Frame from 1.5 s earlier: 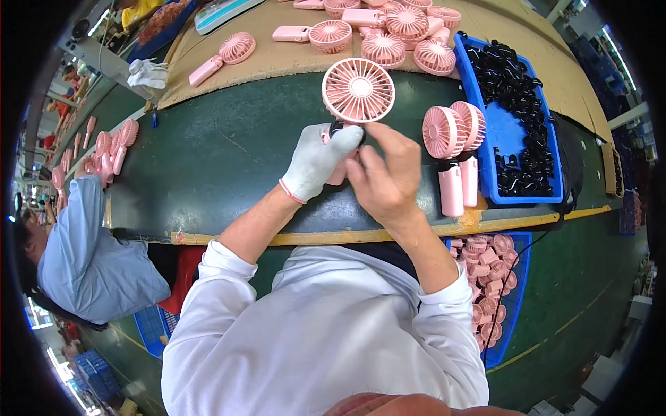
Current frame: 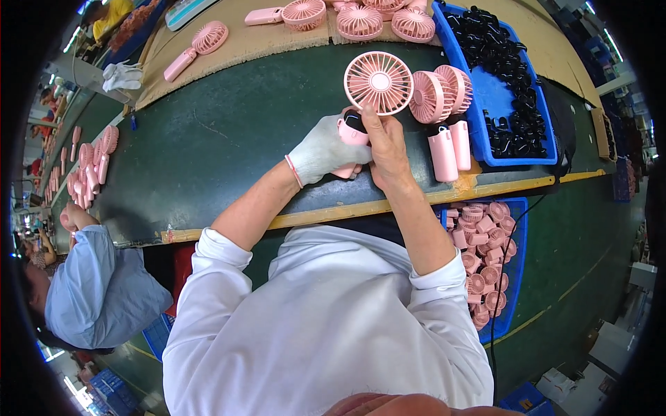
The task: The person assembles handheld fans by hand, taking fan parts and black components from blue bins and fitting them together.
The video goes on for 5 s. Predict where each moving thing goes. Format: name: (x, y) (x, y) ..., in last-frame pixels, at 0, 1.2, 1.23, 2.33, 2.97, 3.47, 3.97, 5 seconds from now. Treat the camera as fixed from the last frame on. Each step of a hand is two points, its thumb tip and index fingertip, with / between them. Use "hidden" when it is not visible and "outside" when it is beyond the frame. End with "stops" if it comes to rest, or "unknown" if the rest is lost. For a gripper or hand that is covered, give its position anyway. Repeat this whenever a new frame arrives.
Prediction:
pink handheld fan: (371, 101) (407, 153) (412, 165) hidden hidden hidden hidden hidden
pink handheld fan: (434, 116) (443, 141) (448, 152) hidden hidden hidden hidden hidden
pink handheld fan: (457, 107) (469, 138) (475, 150) hidden hidden hidden hidden hidden
pink handheld fan: (202, 46) (202, 46) (202, 46) (202, 46) (210, 44) (298, 104) (296, 99) (288, 67)
left hand: (373, 153)/(363, 152) (340, 132)/(350, 120) (341, 132)/(350, 120) (274, 75)/(259, 59) (207, 60)/(192, 54) (279, 117)/(275, 101) (285, 112)/(273, 100) (263, 96)/(281, 103)
right hand: (361, 108)/(348, 116) (403, 186)/(422, 179) (408, 199)/(426, 193) (442, 233)/(445, 232) (471, 75)/(478, 72) (455, 69)/(455, 61) (444, 60)/(443, 53) (376, 130)/(388, 122)

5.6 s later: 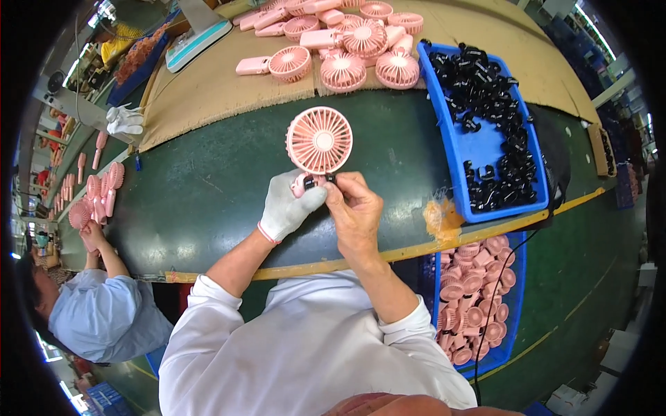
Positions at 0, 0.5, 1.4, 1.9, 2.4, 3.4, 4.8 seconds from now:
pink handheld fan: (316, 151) (326, 163) (357, 197) (378, 193) (393, 200) (466, 290) hidden
pile of pink handheld fans: (352, 40) (352, 40) (352, 40) (352, 40) (352, 40) (352, 40) (328, 28)
black plastic clip: (315, 181) (319, 197) (350, 199) (369, 200) (379, 208) hidden hidden
left hand: (321, 191)/(317, 191) (335, 199)/(334, 190) (323, 194)/(345, 199) (337, 200)/(370, 225) (365, 227)/(365, 195) (312, 138)/(302, 113) (258, 29)/(252, 29)
right hand: (321, 186)/(324, 186) (351, 180)/(330, 187) (330, 218)/(343, 189) (387, 191)/(351, 196) (393, 211)/(362, 172) (440, 297)/(448, 282) (332, 130)/(339, 128)

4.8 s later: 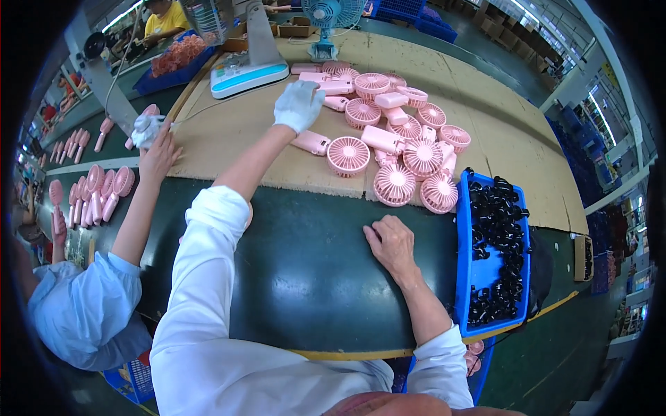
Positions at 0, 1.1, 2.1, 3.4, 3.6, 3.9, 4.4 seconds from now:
pink handheld fan: hidden hidden hidden (368, 134) (362, 106) (461, 107) (470, 139)
pink handheld fan: (336, 152) (336, 152) (329, 214) (313, 229) stops
pile of pink handheld fans: (395, 130) (409, 135) (417, 148) (434, 180) (463, 185) (463, 185) (434, 185)
left hand: (323, 94)/(314, 89) (340, 114)/(325, 98) (344, 133)/(341, 126) (348, 140)/(356, 130) (348, 117)/(349, 106) (449, 118)/(439, 107) (460, 154)/(448, 140)
right hand: (367, 230)/(374, 230) (362, 235)/(370, 236) (359, 234)/(368, 235) (348, 246)/(352, 245) (343, 243)/(346, 243) (347, 244)/(351, 245) (338, 247)/(331, 230)

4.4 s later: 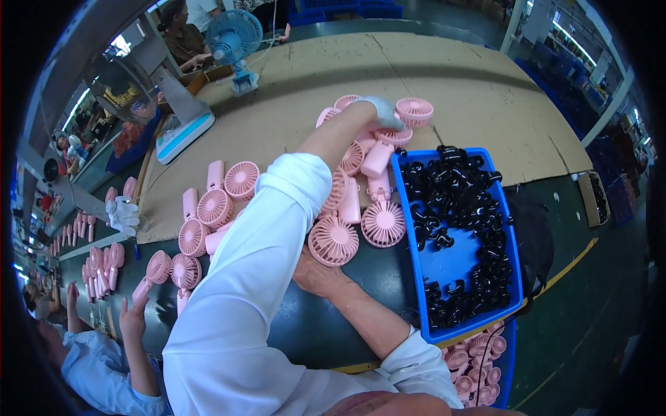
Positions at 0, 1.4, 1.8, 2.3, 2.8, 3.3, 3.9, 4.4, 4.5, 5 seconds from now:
pink handheld fan: (410, 112) (339, 331) (331, 337) (321, 344) (317, 321) (292, 297) (310, 296) (300, 300) (293, 298) (312, 284)
pile of pink handheld fans: (349, 187) (298, 194) stops
black plastic clip: hidden hidden (449, 269) (422, 285) (387, 302) (313, 343) (334, 324) (344, 322) (345, 327) (309, 314)
left hand: (401, 133)/(388, 122) (313, 340)/(305, 329) (314, 353)/(300, 333) (305, 353)/(292, 337) (306, 348)/(285, 336) (304, 342)/(303, 327) (322, 341)/(316, 329) (309, 341)/(302, 328) (310, 344)/(304, 329) (311, 330)/(304, 315)
right hand: (294, 269)/(283, 254) (456, 267)/(465, 267) (436, 282)/(446, 278) (458, 274)/(457, 267) (383, 324)/(380, 325) (310, 361)/(306, 353) (327, 334)/(327, 322) (338, 333)/(334, 324) (337, 338)/(335, 329) (301, 322)/(302, 322)

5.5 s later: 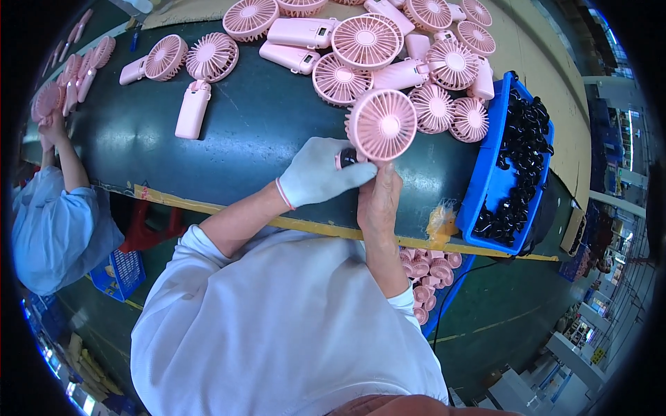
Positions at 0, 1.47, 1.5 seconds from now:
pink handheld fan: (378, 131) (450, 182) (450, 182)
pink handheld fan: (326, 73) (346, 87) (349, 93)
black plastic clip: (349, 158) (444, 189) (444, 189)
left hand: (366, 167)/(359, 162) (316, 119)/(325, 62) (318, 125)/(329, 68)
right hand: (387, 163)/(360, 152) (493, 173)/(500, 177) (496, 171)/(503, 173)

